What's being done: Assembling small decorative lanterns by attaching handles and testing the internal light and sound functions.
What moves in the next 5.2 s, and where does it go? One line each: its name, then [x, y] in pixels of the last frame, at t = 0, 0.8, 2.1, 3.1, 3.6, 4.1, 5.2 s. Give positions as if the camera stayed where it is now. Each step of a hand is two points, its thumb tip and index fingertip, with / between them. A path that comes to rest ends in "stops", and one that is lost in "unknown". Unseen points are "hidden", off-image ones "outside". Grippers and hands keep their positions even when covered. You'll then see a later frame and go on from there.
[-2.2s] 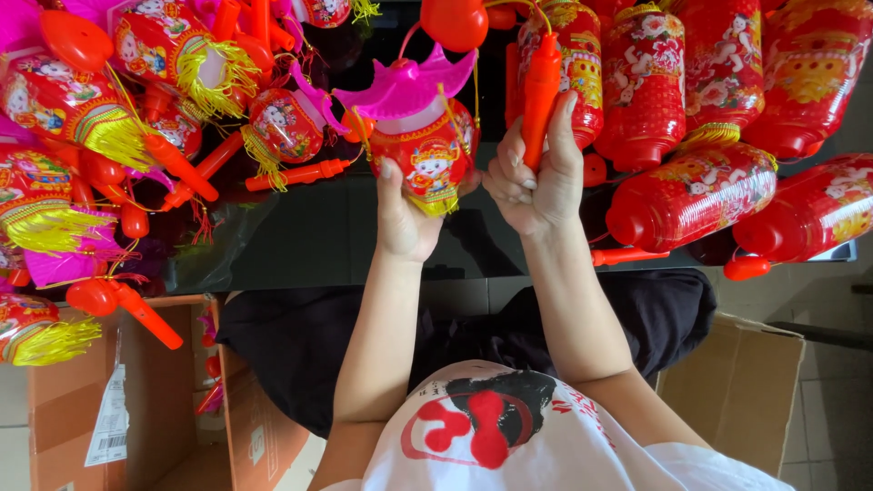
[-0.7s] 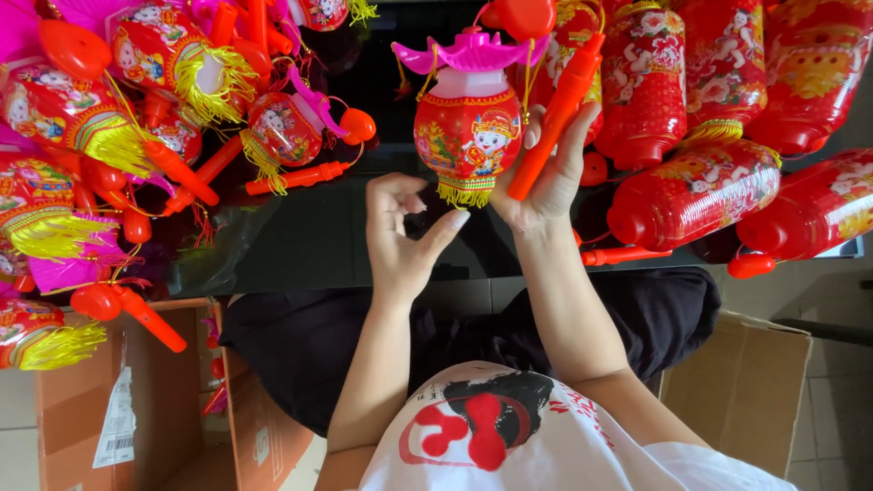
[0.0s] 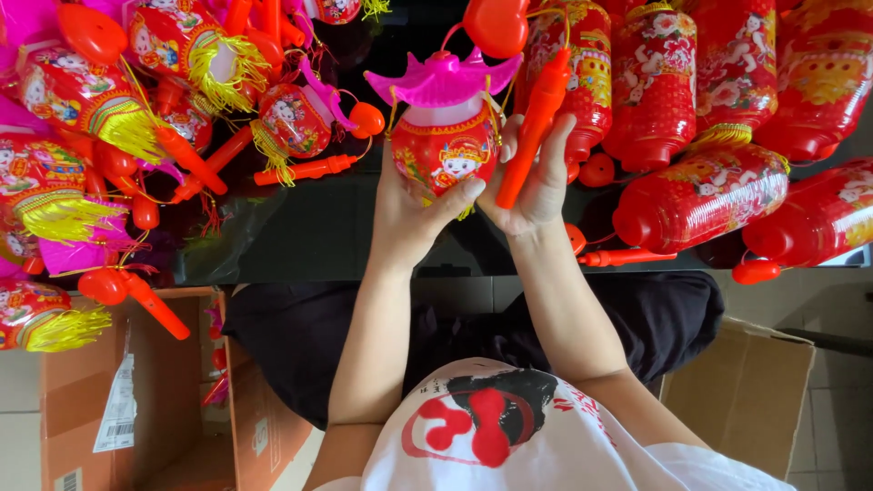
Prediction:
red lantern with pink roof: [443, 143] [423, 135] [422, 131] [405, 144] [391, 173] [422, 170] [412, 171]
red plastic lantern handle: [535, 130] [553, 153] [539, 134] [576, 146] [585, 148] [603, 148] [493, 154]
left hand: [479, 195]/[430, 116] [470, 188]/[417, 113] [461, 179]/[404, 98] [383, 176]/[396, 122] [381, 181]/[439, 134] [427, 218]/[424, 149] [450, 179]/[378, 176]
right hand: [572, 118]/[516, 154] [597, 158]/[522, 184] [570, 133]/[505, 158] [613, 143]/[544, 173] [622, 144]/[549, 180] [635, 155]/[572, 151] [507, 137]/[476, 166]

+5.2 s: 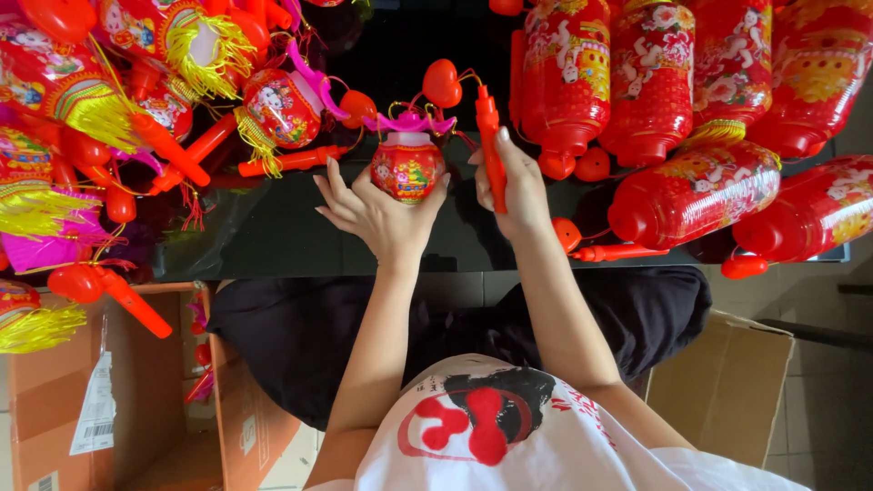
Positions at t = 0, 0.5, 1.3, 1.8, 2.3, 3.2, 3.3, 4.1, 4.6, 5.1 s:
red lantern with pink roof: [408, 164] [357, 168] stops
red plastic lantern handle: [491, 147] [480, 158] [493, 155] [489, 165] [493, 167] [494, 170] [496, 165] [490, 169] [478, 200] [479, 154]
left hand: [446, 172]/[371, 168] [486, 156]/[458, 128] [475, 127]/[487, 120] [467, 135]/[483, 128] [466, 135]/[482, 129] [469, 138]/[485, 133] [467, 136]/[482, 131] [463, 134]/[479, 130] [451, 124]/[470, 125] [461, 122]/[480, 127]
right hand: [505, 130]/[473, 159] [490, 143]/[472, 175] [498, 188]/[502, 197] [499, 199]/[507, 193] [501, 199]/[519, 185] [502, 198]/[521, 178] [506, 197]/[514, 184] [501, 198]/[511, 182] [484, 221]/[478, 209] [469, 150]/[481, 153]

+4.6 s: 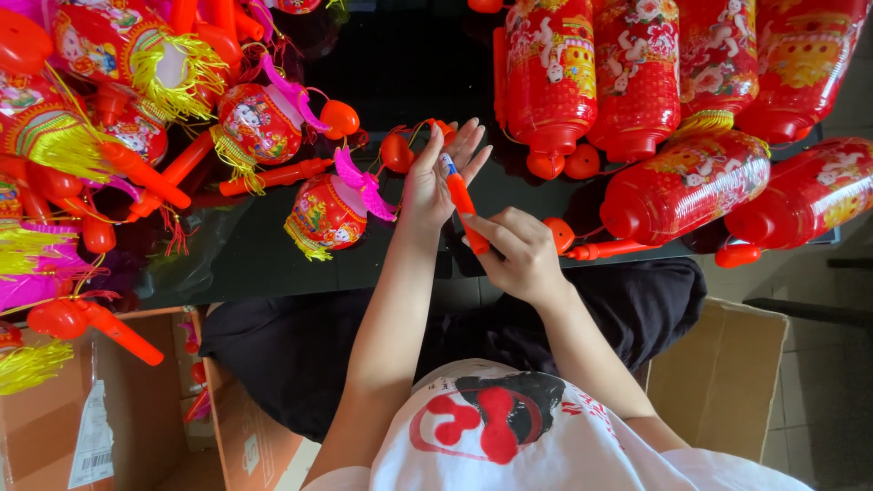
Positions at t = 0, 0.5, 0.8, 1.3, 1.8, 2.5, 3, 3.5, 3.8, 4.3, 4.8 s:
red plastic lantern handle: [465, 207] [463, 160] [465, 92] [472, 178] [471, 171] [494, 154] [464, 180] [467, 183] [467, 174] stops
pair of blue and white batteries: [449, 166] [447, 175] [451, 176] [452, 177] [454, 165] [476, 131] [470, 127] stops
left hand: [433, 128]/[453, 128] [444, 126]/[463, 130] [443, 131]/[475, 125] [436, 127]/[458, 126] [424, 130]/[446, 116] [418, 138]/[440, 128] [428, 141]/[450, 128] [439, 147]/[460, 138] [435, 142]/[455, 130] stops
right hand: [473, 229]/[465, 217] [453, 157]/[466, 159] [465, 65]/[491, 83] [443, 194]/[468, 168] [451, 178]/[462, 169] [480, 150]/[493, 125] [462, 205]/[471, 190] [466, 199]/[471, 186] [473, 200]/[495, 173] [469, 200]/[486, 187] [476, 195]/[493, 195]

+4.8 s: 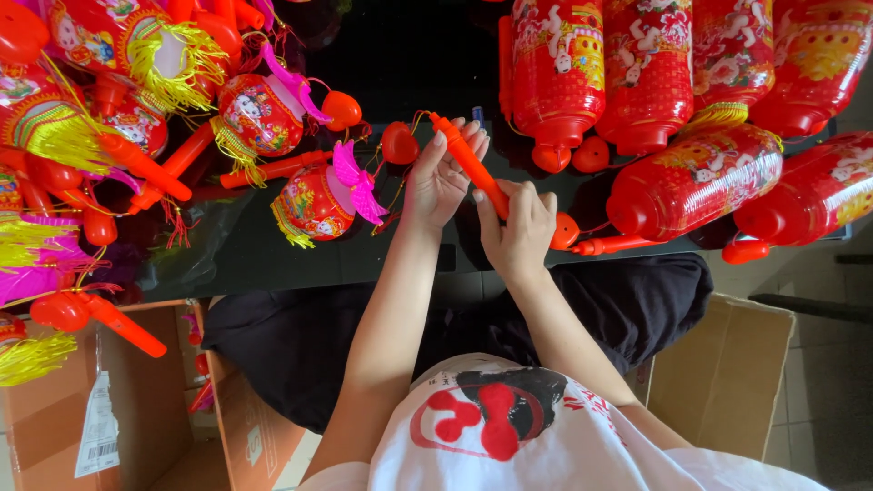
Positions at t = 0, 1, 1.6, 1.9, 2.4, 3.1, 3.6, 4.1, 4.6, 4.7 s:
red lantern with pink roof: [321, 200] [321, 200] [321, 200] [368, 180] [406, 251] [441, 169] [438, 160] [439, 153] [427, 142] [427, 143]
red plastic lantern handle: [472, 166] [465, 157] [475, 153] [515, 121] [593, 131] [555, 122] [530, 129] [529, 124] [517, 116] [516, 117]
left hand: [441, 137]/[461, 124] [444, 139]/[461, 122] [450, 146]/[473, 123] [479, 262]/[478, 217] [453, 228]/[343, 109] [417, 199]/[424, 153] [429, 190]/[422, 150] [432, 183]/[428, 150] [422, 170]/[417, 141] [421, 170]/[417, 141]
right hand: [481, 191]/[498, 191] [480, 186]/[485, 188] [499, 168]/[486, 187] [539, 137]/[533, 139] [651, 160]/[623, 118] [570, 163]/[527, 152] [545, 171]/[502, 156] [545, 166]/[503, 147] [532, 154]/[489, 138] [532, 154]/[488, 138]

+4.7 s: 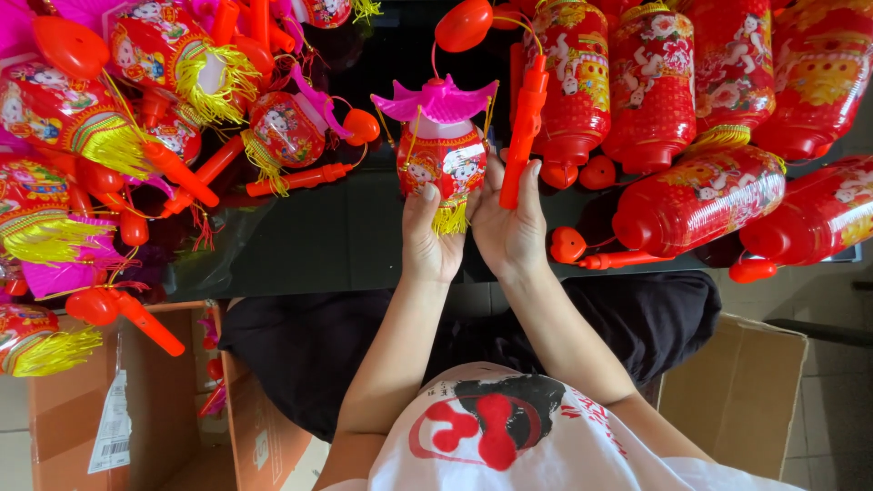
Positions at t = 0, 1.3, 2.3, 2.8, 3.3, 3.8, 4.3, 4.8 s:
red lantern with pink roof: [441, 153] [347, 238] [214, 349] [210, 366] stops
red plastic lantern handle: [524, 131] [379, 148] [216, 319] hidden hidden hidden hidden hidden
red lantern with pink roof: [286, 130] [286, 130] [286, 130] [286, 130] [284, 132] [357, 185] [415, 183] [398, 178]
red plastic lantern handle: [300, 179] [300, 179] [300, 179] [300, 179] [300, 179] [285, 112] hidden hidden
left hand: [434, 179]/[431, 153] [337, 274]/[298, 230] [226, 359]/[217, 367] [196, 369]/[197, 369] [245, 288]/[229, 276] [431, 230]/[362, 153] [396, 270]/[393, 252] [452, 232]/[445, 210]
right hand: [539, 166]/[497, 151] [399, 196]/[385, 189] [241, 360]/[251, 348] [229, 334]/[206, 318] [348, 108]/[355, 102] [433, 138]/[438, 148] [519, 146]/[509, 105] [488, 149]/[486, 142]

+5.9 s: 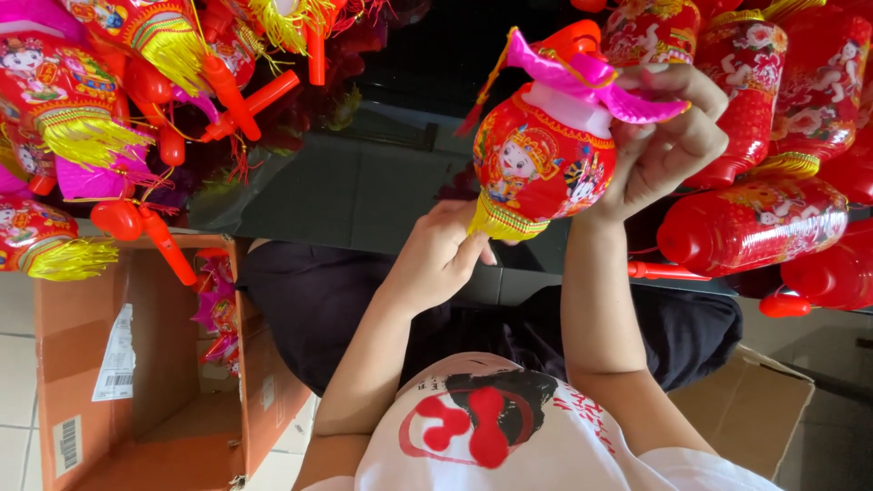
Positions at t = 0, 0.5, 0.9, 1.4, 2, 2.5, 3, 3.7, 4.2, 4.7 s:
red lantern with pink roof: [548, 147] [542, 215] [543, 245] [554, 197] [703, 239] [629, 208] [503, 172] [520, 146] [571, 112] [566, 114]
red plastic lantern handle: hidden hidden hidden hidden [522, 179] [474, 208] [435, 145] [421, 201] [446, 170] [460, 168]
left hand: [483, 228]/[491, 247] [397, 171]/[396, 114] [452, 183]/[466, 161] [453, 197]/[451, 164] [474, 271]/[487, 251] [540, 194]/[537, 103] [504, 129]/[486, 75] [486, 133]/[464, 68] [427, 190]/[467, 181] [452, 210]/[471, 180]
right hand: [650, 115]/[658, 111] [601, 157]/[641, 140] [600, 177]/[640, 161] [642, 144]/[653, 133] [636, 150]/[695, 104] [592, 188]/[615, 139] [572, 182]/[568, 102] [566, 177]/[502, 106] [635, 145]/[544, 96] [632, 142]/[540, 96]

